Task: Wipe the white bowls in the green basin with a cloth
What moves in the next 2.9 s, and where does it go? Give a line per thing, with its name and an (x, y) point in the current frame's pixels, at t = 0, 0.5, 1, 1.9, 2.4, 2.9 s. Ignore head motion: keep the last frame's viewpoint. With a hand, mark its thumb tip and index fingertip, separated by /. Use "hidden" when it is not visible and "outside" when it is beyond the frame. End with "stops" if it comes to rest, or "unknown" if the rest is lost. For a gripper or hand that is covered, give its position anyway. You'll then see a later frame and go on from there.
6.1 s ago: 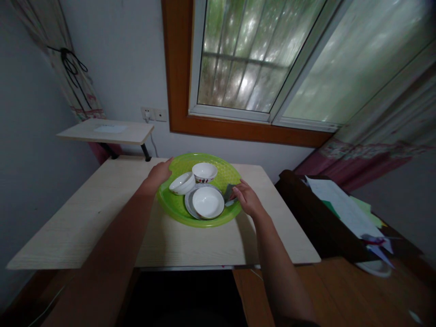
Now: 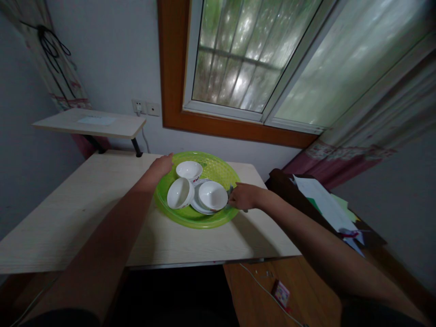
grey cloth: (232, 195) (228, 184) (224, 174) (222, 171) (217, 168) (219, 169)

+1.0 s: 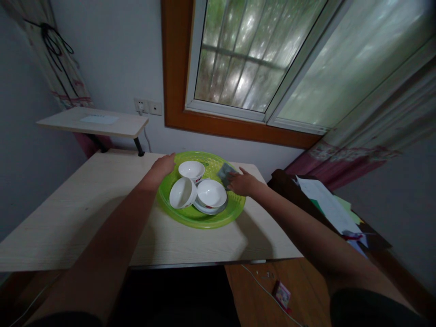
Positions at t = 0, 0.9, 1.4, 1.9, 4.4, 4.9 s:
grey cloth: (227, 174) (224, 171) (219, 167) (221, 169) (226, 205) (228, 194)
right hand: (229, 187)/(230, 190) (229, 181)/(227, 183) (227, 177)/(221, 178) (227, 178)/(223, 179) (224, 200)/(230, 205) (225, 193)/(233, 199)

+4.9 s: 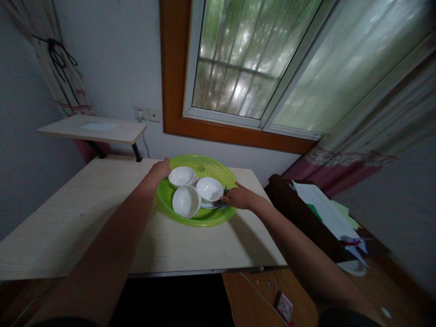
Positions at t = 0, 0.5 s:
right hand: (221, 198)/(229, 204) (224, 187)/(226, 199)

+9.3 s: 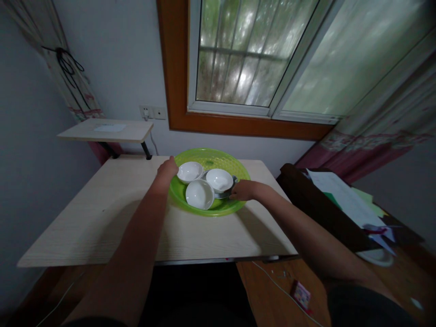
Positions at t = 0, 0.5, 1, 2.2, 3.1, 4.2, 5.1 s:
grey cloth: (230, 189) (229, 188) (230, 183) (227, 167) (226, 166) (231, 166) (229, 165)
right hand: (230, 198)/(234, 200) (230, 198)/(230, 197) (229, 197)/(230, 196) (232, 175)/(230, 178) (232, 172)/(228, 169) (238, 169)/(238, 164) (236, 169)/(230, 163)

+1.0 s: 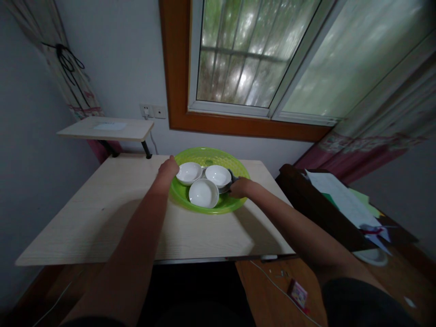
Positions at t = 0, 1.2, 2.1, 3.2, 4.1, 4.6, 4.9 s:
grey cloth: (230, 183) (227, 167) (226, 166) (231, 166) (230, 165) (229, 166) (233, 166)
right hand: (228, 197)/(229, 196) (232, 175)/(230, 178) (232, 172)/(228, 169) (238, 170)/(238, 165) (236, 169)/(230, 163) (231, 171)/(227, 165) (229, 180)/(234, 183)

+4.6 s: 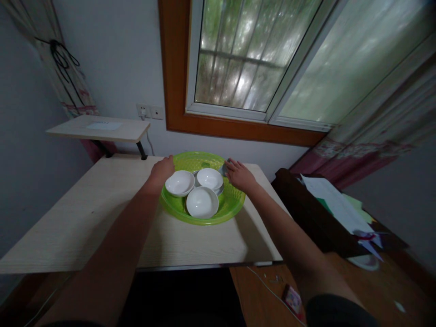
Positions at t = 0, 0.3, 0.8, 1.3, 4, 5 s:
grey cloth: (225, 169) (229, 170) (223, 203) (231, 177) stops
right hand: (227, 174)/(223, 169) (225, 184)/(230, 187) (222, 204)/(222, 207) (226, 191)/(232, 195) (231, 185)/(229, 186) (231, 185)/(230, 189)

